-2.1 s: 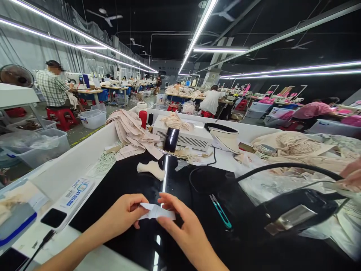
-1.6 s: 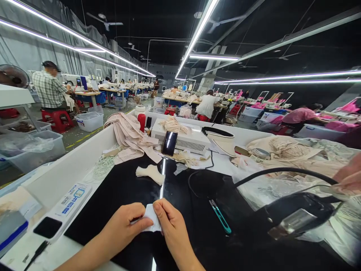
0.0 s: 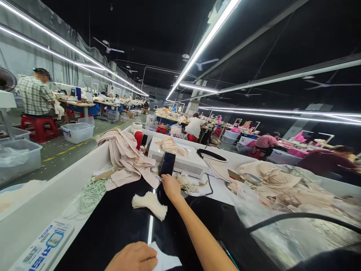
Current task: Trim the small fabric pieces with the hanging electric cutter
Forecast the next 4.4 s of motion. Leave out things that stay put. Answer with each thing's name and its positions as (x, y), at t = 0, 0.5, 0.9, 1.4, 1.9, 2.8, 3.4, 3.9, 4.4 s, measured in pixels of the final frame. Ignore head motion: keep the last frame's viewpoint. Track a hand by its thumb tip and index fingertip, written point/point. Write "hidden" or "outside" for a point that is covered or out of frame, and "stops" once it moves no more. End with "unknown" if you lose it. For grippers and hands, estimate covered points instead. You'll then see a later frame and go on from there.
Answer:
white paper pattern piece: (161, 259) (157, 248) (162, 250) (160, 248) (158, 256) (150, 262) stops
white pen: (159, 178) (143, 183) (126, 188) (117, 199) (166, 214) (178, 245) (177, 251) stops
left hand: outside/(156, 261) (159, 264)/(157, 260) (160, 270)/(157, 259) outside/(155, 258) outside/(155, 258) outside/(152, 243) outside/(152, 244) outside/(152, 243) outside/(153, 244)
right hand: (159, 182)/(161, 178) (159, 175)/(161, 171) (130, 184)/(127, 185) (118, 192)/(117, 200) (159, 195)/(147, 215) (154, 240)/(162, 250) (154, 240)/(161, 256) (153, 241)/(160, 255) (153, 244)/(161, 260)

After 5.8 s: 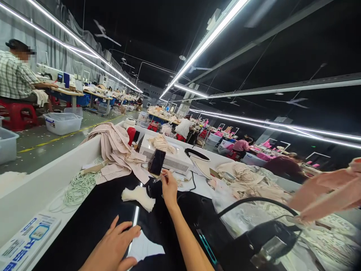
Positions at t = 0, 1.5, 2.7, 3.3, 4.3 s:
white paper pattern piece: (141, 247) (138, 252) (142, 189) (137, 195) (140, 196)
left hand: (127, 256)/(140, 233) (128, 246)/(132, 250) (143, 180)/(136, 186) (136, 190)/(133, 187) (139, 196)/(138, 189)
right hand: (160, 173)/(161, 171) (146, 257)/(140, 242) (149, 181)/(148, 191) (142, 191)/(143, 194) (137, 192)/(139, 193)

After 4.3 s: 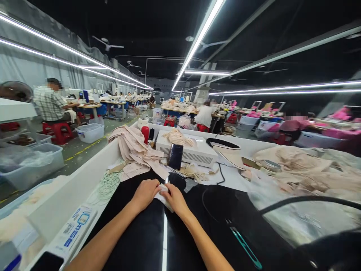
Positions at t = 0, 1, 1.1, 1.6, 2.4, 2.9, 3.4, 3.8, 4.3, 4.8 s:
white paper pattern piece: (161, 193) (158, 212) (158, 212) (157, 215) (151, 234) (158, 241) (159, 240) (154, 196) (151, 194) (157, 194)
stack of cream fabric pieces: (162, 198) (160, 211) (161, 210) (159, 213) (154, 229) (153, 235) (154, 236) (152, 197) (150, 196) (154, 199)
pale rubber band: hidden hidden hidden (117, 197) (143, 218) (148, 238) (150, 246) (146, 213) (159, 216) (160, 222)
left hand: (160, 192)/(158, 186) (107, 187)/(105, 181) (108, 188)/(107, 181) (126, 183)/(125, 182) (157, 219)/(153, 225) (165, 249)/(158, 247) (168, 250)/(164, 257) (157, 199)/(157, 205) (155, 197)/(157, 202) (163, 203)/(159, 210)
right hand: (158, 188)/(160, 190) (163, 206)/(163, 209) (163, 207)/(163, 209) (163, 208)/(163, 210) (157, 222)/(157, 224) (159, 225)/(160, 229) (160, 221)/(157, 219) (160, 211)/(152, 216) (165, 203)/(165, 207) (166, 206)/(166, 207)

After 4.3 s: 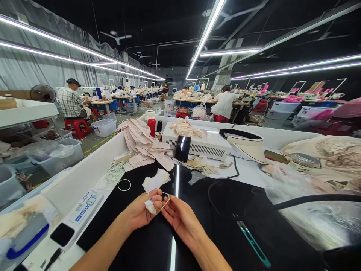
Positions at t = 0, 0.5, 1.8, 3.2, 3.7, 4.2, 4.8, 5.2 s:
white paper pattern piece: (153, 184) (158, 184) (161, 195) (165, 192) (172, 191) (179, 190) (173, 190) (170, 194)
stack of cream fabric pieces: (152, 186) (155, 188) (158, 190) (166, 185) (170, 184) (175, 184) (166, 190) (166, 192)
pale rubber band: (160, 205) (160, 210) (164, 212) hidden hidden hidden (158, 204) (159, 202)
left hand: (158, 188)/(159, 192) (164, 193)/(160, 200) (165, 203)/(162, 208) (155, 185)/(160, 204) (159, 184)/(162, 190) (172, 198)/(172, 208) (157, 197)/(155, 199) (156, 196)/(154, 199)

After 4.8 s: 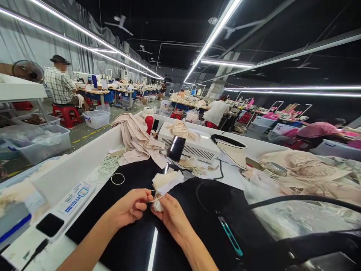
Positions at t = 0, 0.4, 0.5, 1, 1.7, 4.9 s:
white paper pattern piece: (168, 186) (166, 189) (166, 190) (166, 185) (157, 187) hidden
stack of cream fabric pieces: (162, 186) (161, 187) (161, 186) (162, 181) (150, 186) outside
clear plastic bag: (285, 211) (285, 211) (285, 211) (285, 211) (285, 211) (327, 257)
left hand: (152, 192)/(149, 194) (151, 190)/(149, 193) (153, 192)/(148, 196) (155, 196)/(142, 204) (156, 200)/(152, 212) unknown
right hand: (157, 194)/(156, 196) (159, 197)/(158, 199) (159, 198)/(157, 199) (162, 196)/(161, 197) (155, 199)/(156, 205) outside

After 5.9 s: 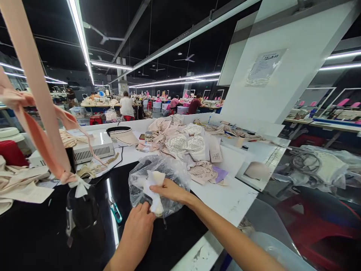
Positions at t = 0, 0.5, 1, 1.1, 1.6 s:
white paper pattern piece: (152, 191) (169, 171) (155, 186) (163, 183) (164, 179)
stack of cream fabric pieces: (156, 191) (173, 168) (160, 184) (167, 181) (171, 177)
clear plastic bag: (158, 184) (160, 188) (161, 188) (162, 191) (165, 193)
left hand: (145, 217)/(155, 215) (148, 208)/(148, 192) (145, 208)/(147, 206) (144, 206)/(147, 207) (143, 200)/(146, 203)
right hand: (150, 186)/(151, 188) (166, 166)/(168, 173) (153, 184)/(156, 187) (164, 178)/(166, 177) (165, 176)/(167, 179)

